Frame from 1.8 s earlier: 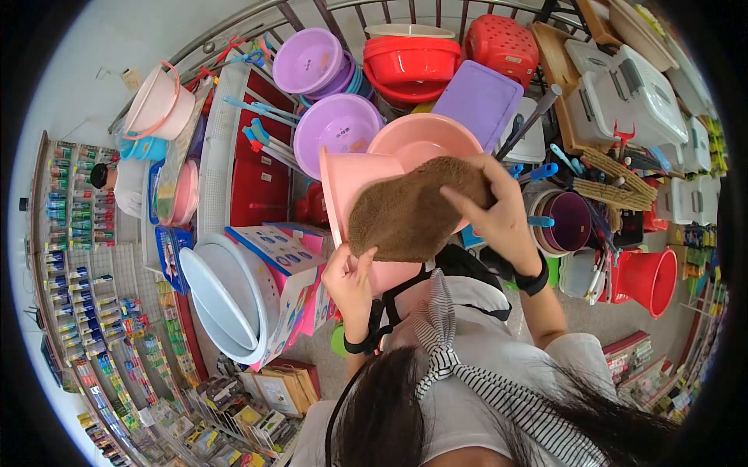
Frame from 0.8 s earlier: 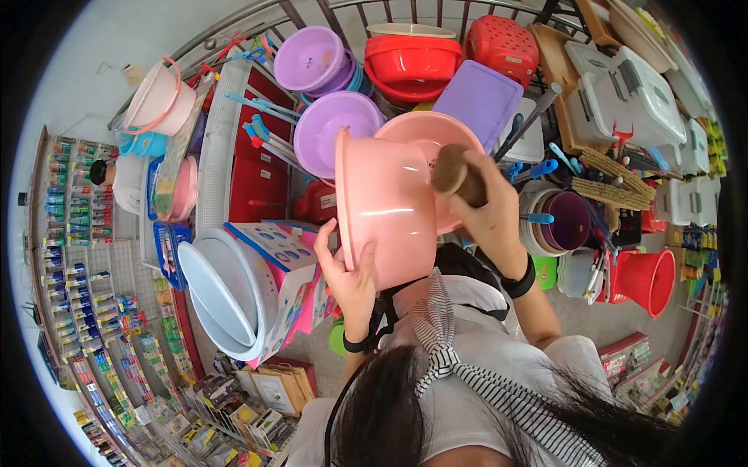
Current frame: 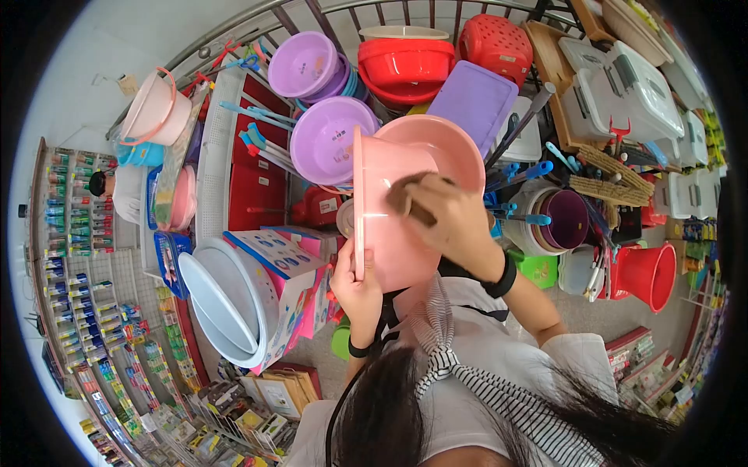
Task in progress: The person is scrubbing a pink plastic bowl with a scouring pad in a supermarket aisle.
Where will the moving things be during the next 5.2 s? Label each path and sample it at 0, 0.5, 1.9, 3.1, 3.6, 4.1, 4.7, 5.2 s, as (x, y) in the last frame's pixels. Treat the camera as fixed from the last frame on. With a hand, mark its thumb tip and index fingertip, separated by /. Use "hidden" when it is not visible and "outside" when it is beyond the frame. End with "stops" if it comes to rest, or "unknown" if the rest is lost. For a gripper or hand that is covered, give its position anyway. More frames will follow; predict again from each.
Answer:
pink plastic bowl: (395, 211) (392, 201) (374, 204) (386, 164) (361, 178) (377, 183) (368, 200) (359, 202)
brown scouring cloth: (413, 196) (437, 188) (401, 235) (393, 242) (397, 265) (398, 202) (391, 233) (410, 183)
left hand: (369, 246)/(356, 231) (364, 243)/(350, 228) (353, 237)/(342, 225) (365, 247)/(363, 210) (351, 234)/(342, 208) (367, 240)/(361, 208) (344, 246)/(349, 219) (347, 257)/(347, 227)
right hand: (416, 208)/(414, 193) (427, 208)/(429, 180) (405, 251)/(396, 228) (378, 256)/(387, 229) (397, 280)/(390, 253) (395, 224)/(391, 202) (396, 245)/(388, 232) (413, 194)/(407, 177)

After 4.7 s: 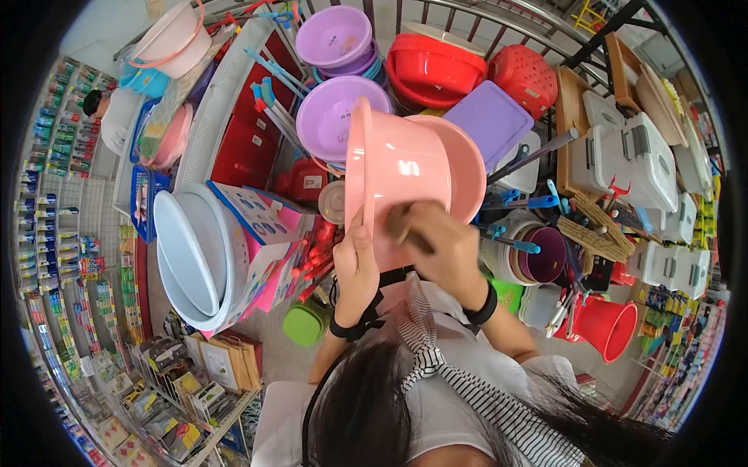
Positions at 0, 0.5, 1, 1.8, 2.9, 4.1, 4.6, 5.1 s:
pink plastic bowl: (395, 184) (389, 183) (384, 185) (392, 186) (382, 195) (414, 197) (395, 180) (387, 180)
brown scouring cloth: (409, 223) (443, 179) (410, 202) (422, 198) (434, 203) (486, 170) (455, 204) (441, 221)
left hand: (360, 224)/(367, 198) (366, 236)/(365, 206) (355, 232)/(358, 205) (370, 226)/(375, 204) (401, 265)/(383, 225) (386, 258)/(368, 225) (386, 250)/(366, 218) (400, 247)/(389, 217)
right hand: (409, 236)/(408, 221) (442, 191)/(442, 172) (411, 219)/(413, 198) (419, 215)/(423, 187) (428, 215)/(427, 185) (483, 180)/(489, 159) (451, 209)/(453, 188) (442, 221)/(448, 197)

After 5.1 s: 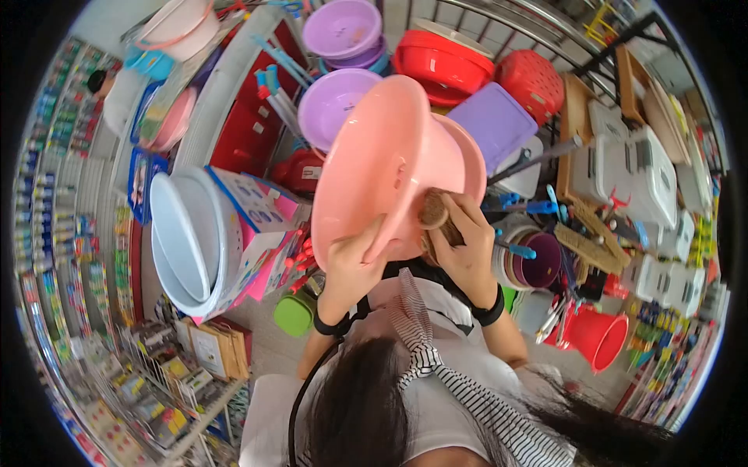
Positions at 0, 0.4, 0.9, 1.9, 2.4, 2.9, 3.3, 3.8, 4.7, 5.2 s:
pink plastic bowl: (386, 173) (336, 210) (314, 255) (390, 227) (418, 193) (419, 175) (409, 177) (487, 137) (442, 187) (420, 180)
brown scouring cloth: (438, 218) (427, 221) (417, 236) (477, 231) (499, 224) (487, 228) (483, 225) (450, 254) (466, 198) (432, 242)
left hand: (395, 242)/(385, 210) (383, 260)/(375, 229) (383, 282)/(365, 254) (450, 252)/(442, 226) (462, 247)/(472, 217) (442, 248)/(455, 221) (439, 251)/(447, 226) (426, 259)/(425, 201) (434, 243)/(420, 199) (388, 245)/(380, 199)
right hand: (439, 218)/(446, 194) (424, 216)/(422, 206) (402, 213)/(394, 205) (478, 196)/(472, 211) (498, 207)/(494, 206) (485, 213)/(485, 208) (475, 215)/(472, 212) (436, 258)/(451, 235) (452, 223)/(459, 198) (426, 254)/(426, 242)

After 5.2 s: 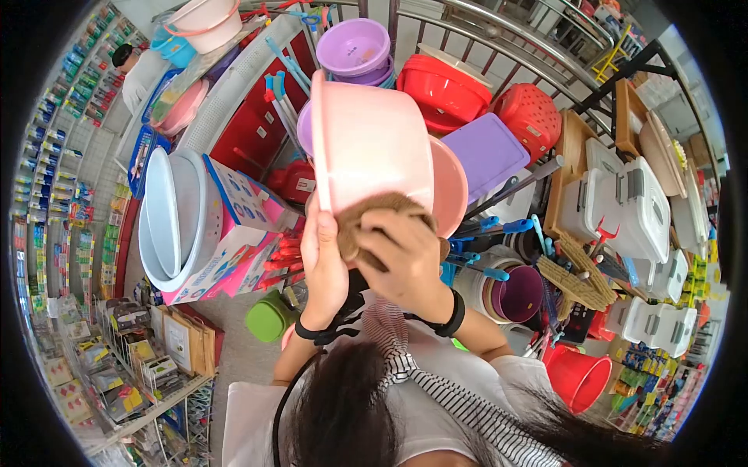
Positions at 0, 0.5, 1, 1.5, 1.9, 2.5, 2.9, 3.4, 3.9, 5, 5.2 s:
pink plastic bowl: (370, 163) (356, 160) (348, 160) (356, 158) (356, 165) (361, 157) (355, 155) (367, 157) (376, 172) (373, 173) (371, 167)
brown scouring cloth: (376, 226) (376, 242) (396, 235) (393, 228) (364, 229) (387, 189) (387, 172) (416, 179) (441, 172) (454, 161) (430, 189)
left hand: (327, 218)/(334, 182) (302, 204)/(320, 179) (289, 209)/(308, 182) (310, 217)/(320, 187) (302, 224)/(320, 192) (322, 212)/(324, 183) (364, 233)/(346, 197) (362, 240)/(348, 207) (349, 261)/(367, 239) (349, 274)/(368, 246) (345, 270)/(363, 241)
right hand: (371, 240)/(367, 223) (366, 264)/(359, 251) (379, 259)/(376, 245) (379, 251)/(379, 230) (356, 255)/(352, 233) (378, 219)/(370, 197) (400, 172)/(397, 150) (408, 205)/(401, 191) (454, 172)/(450, 147) (461, 166)/(455, 138) (440, 210)/(427, 191)

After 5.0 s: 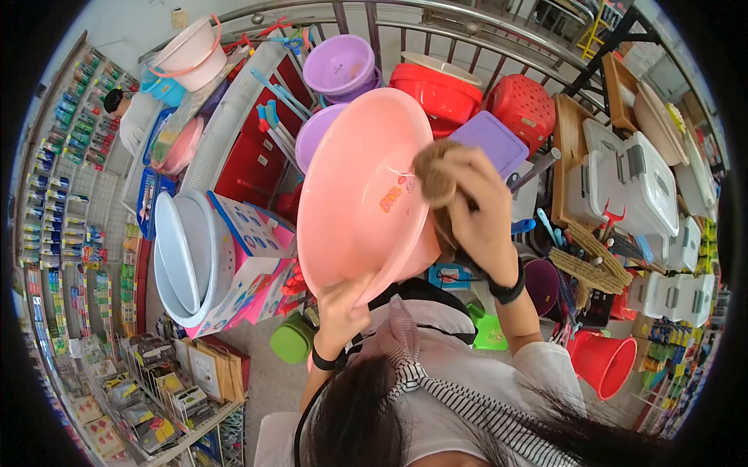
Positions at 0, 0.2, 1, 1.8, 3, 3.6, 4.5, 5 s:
pink plastic bowl: (368, 196) (366, 190) (356, 192) (379, 186) (371, 201) (353, 194) (352, 197) (363, 200)
brown scouring cloth: (441, 179) (420, 210) (414, 215) (468, 246) (415, 202) (400, 237) (417, 226) (418, 214)
left hand: (359, 296)/(372, 268) (355, 292)/(367, 263) (354, 289)/(366, 258) (369, 278)/(369, 259) (345, 269)/(324, 235) (330, 277)/(302, 238) (336, 293)/(325, 275) (352, 289)/(345, 282)
right hand: (449, 182)/(438, 157) (434, 228)/(417, 214) (426, 233)/(410, 212) (493, 209)/(479, 201) (418, 209)/(415, 177) (405, 244)/(393, 226) (423, 248)/(402, 229) (418, 225)/(407, 199)

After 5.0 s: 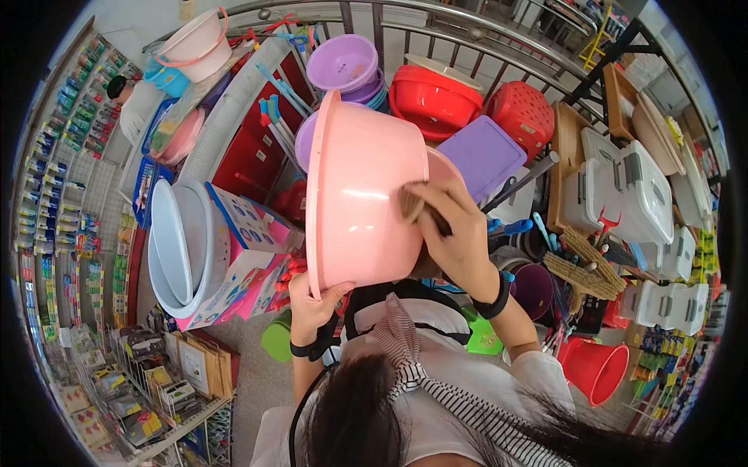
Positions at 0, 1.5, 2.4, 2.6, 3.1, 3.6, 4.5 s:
pink plastic bowl: (366, 194) (359, 204) (370, 211) (368, 220) (350, 221) (345, 215) (350, 201)
brown scouring cloth: (421, 208) (438, 200) (458, 189) (436, 228) (457, 185) (453, 192) (422, 208)
left hand: (351, 282)/(343, 274) (347, 294)/(339, 282) (341, 309)/(327, 285) (337, 312)/(325, 297) (316, 318)/(290, 271) (304, 316)/(285, 270) (312, 290)/(292, 248)
right hand: (420, 218)/(411, 192) (439, 196)/(431, 175) (457, 182)/(452, 161) (436, 238)/(427, 215) (456, 173)/(450, 154) (450, 194)/(443, 167) (419, 215)/(415, 187)

